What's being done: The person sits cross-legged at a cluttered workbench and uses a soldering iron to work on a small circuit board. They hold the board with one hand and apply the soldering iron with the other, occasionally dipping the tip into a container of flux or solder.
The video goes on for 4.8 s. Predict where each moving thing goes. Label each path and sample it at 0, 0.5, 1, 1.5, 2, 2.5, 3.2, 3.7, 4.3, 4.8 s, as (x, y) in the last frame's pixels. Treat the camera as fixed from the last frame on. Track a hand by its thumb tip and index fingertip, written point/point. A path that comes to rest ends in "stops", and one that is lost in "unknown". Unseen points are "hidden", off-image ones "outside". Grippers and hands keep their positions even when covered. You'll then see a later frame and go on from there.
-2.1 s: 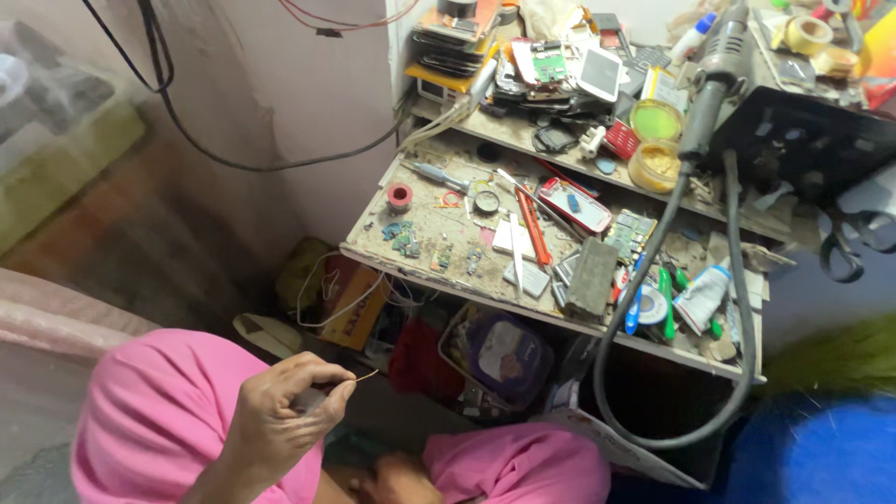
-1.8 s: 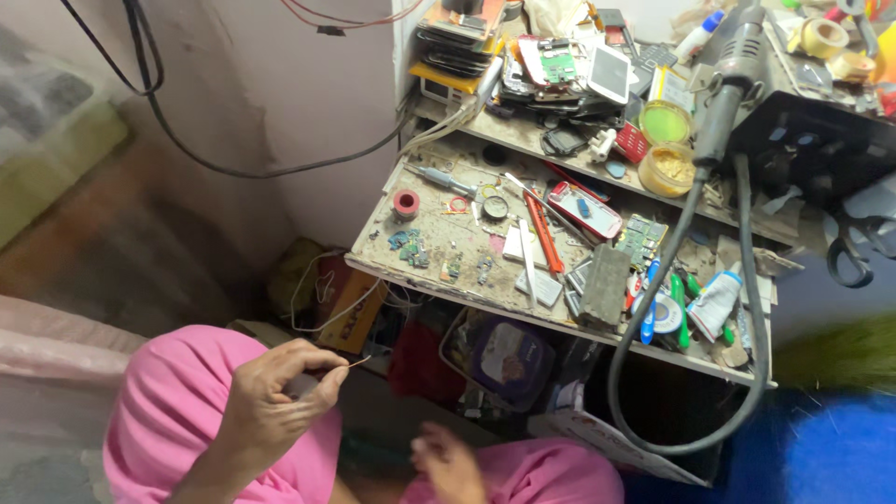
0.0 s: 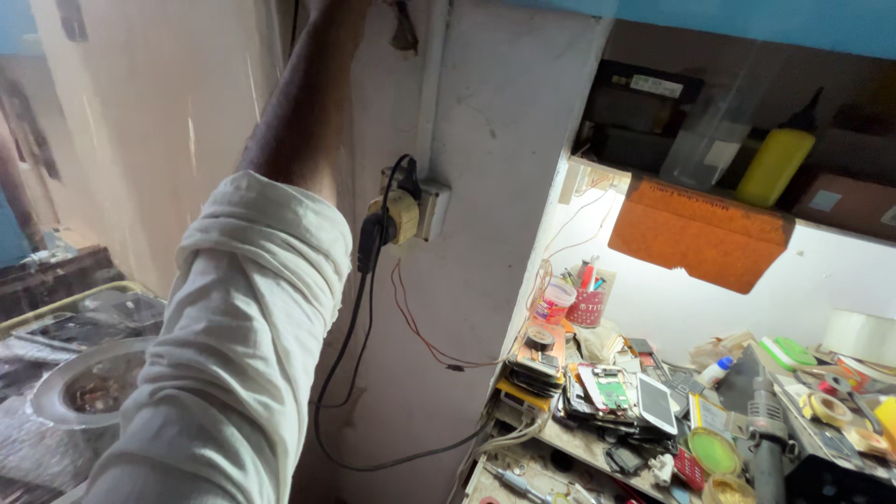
blue-handled soldering iron: hidden hidden (392, 407) outside outside outside outside outside outside outside

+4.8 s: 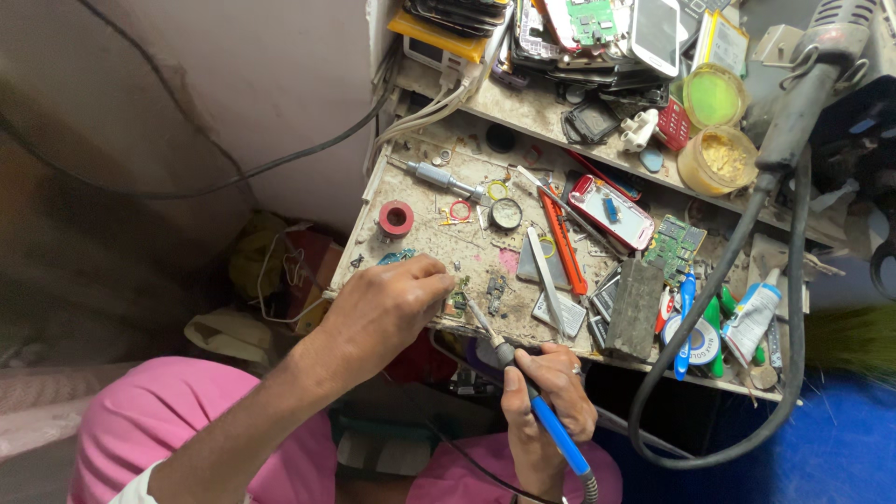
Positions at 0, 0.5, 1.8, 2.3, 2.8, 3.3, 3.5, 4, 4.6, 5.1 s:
left hand: (445, 304)/(452, 284) (445, 301)/(450, 285) (451, 299)/(458, 252) (447, 293)/(451, 248) (449, 293)/(455, 254) (447, 291)/(452, 260) (445, 290)/(453, 260) (447, 290)/(456, 252) (445, 289)/(451, 261) (440, 289)/(442, 257)

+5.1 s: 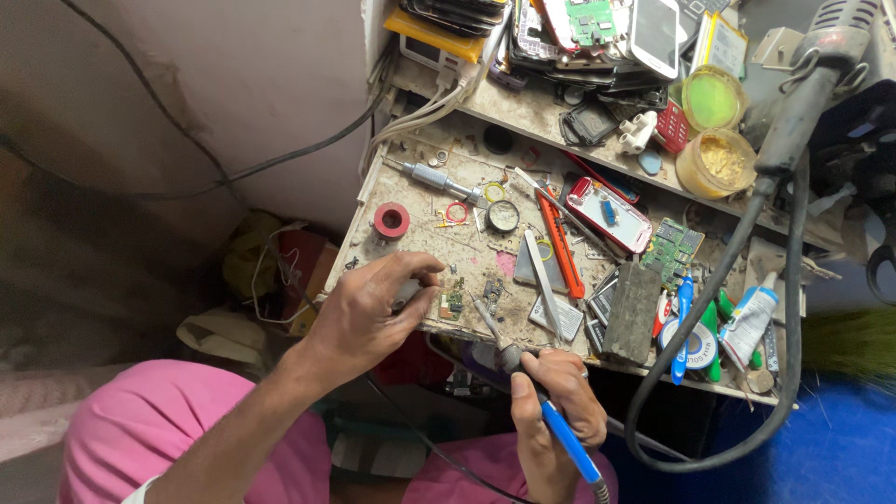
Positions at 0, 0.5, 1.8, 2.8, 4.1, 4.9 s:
right hand: (517, 378)/(527, 361) (510, 374)/(520, 357) (506, 372)/(515, 361) (503, 374)/(515, 361) (509, 377)/(518, 360) (498, 375)/(509, 363)

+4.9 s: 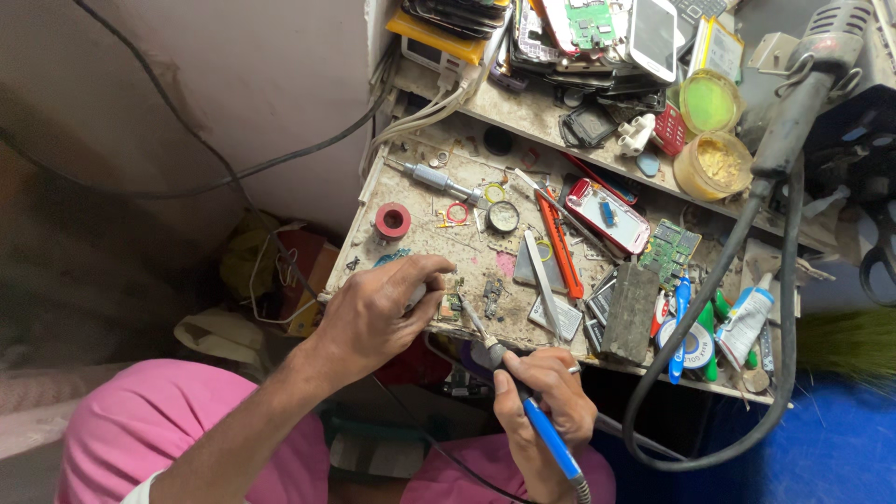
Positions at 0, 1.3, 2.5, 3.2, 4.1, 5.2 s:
blue-handled soldering iron: (521, 391) (531, 391) (519, 394) (582, 420) (853, 360) (889, 397)
small grey coil of solder wire: (416, 294) (417, 296) (415, 297) (396, 284) hidden hidden
left hand: (442, 293)/(446, 263) (443, 294)/(445, 268) (438, 302)/(448, 268) (435, 286)/(429, 262) (722, 143)/(738, 99) (672, 155)/(676, 151)
right hand: (499, 372)/(510, 359) (513, 375)/(522, 358) (494, 378)/(505, 363) (565, 401)/(575, 376) (836, 325)/(856, 313) (880, 358)/(891, 343)

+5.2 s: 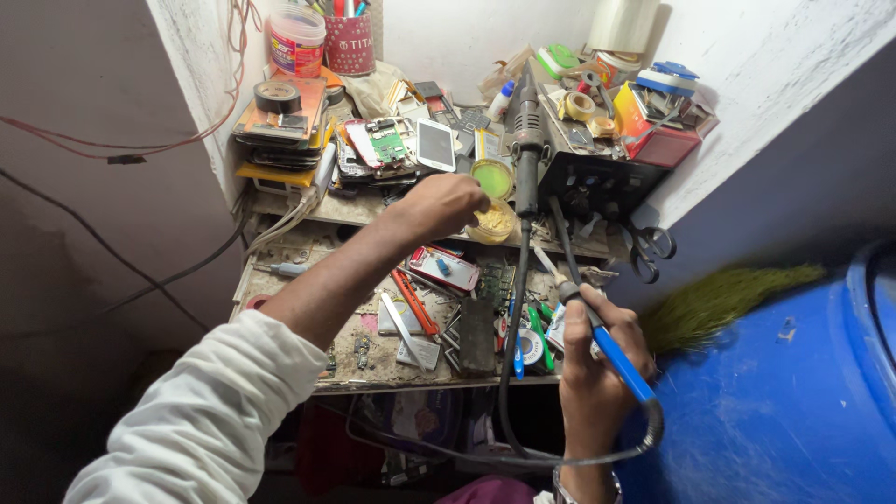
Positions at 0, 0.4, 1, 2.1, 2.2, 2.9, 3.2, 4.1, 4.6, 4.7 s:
blue-handled soldering iron: (592, 326) (561, 253) (530, 223) (542, 228) (559, 236) (428, 421) (417, 420) (400, 420) stops
left hand: (474, 214)/(476, 211) (480, 192)/(494, 163) (482, 197)/(498, 168) (484, 193)/(502, 164) (483, 183)/(503, 148) (317, 355)/(288, 304) (320, 359)/(292, 306) stops
right hand: (575, 303)/(584, 292) (536, 232)/(551, 229) (508, 213)/(519, 216) (522, 211)/(531, 213) (533, 212)/(545, 215) (407, 408)/(417, 391) (401, 411)/(408, 390) (387, 415)/(390, 396) stops

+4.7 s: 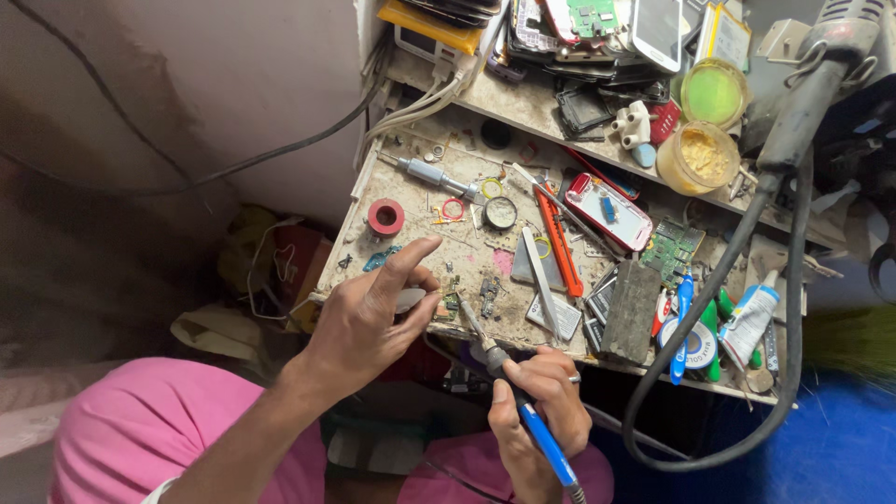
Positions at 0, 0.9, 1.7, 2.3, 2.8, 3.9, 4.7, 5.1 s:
blue-handled soldering iron: (518, 395) (529, 396) (520, 392) (517, 393) (515, 395) (516, 395) (538, 397) (530, 395)
right hand: (498, 383)/(511, 368) (511, 382)/(522, 367) (500, 379)/(511, 359) (500, 382)/(510, 363) (498, 383)/(507, 364) (498, 382)/(507, 365) (518, 386)/(527, 366) (510, 384)/(518, 364)

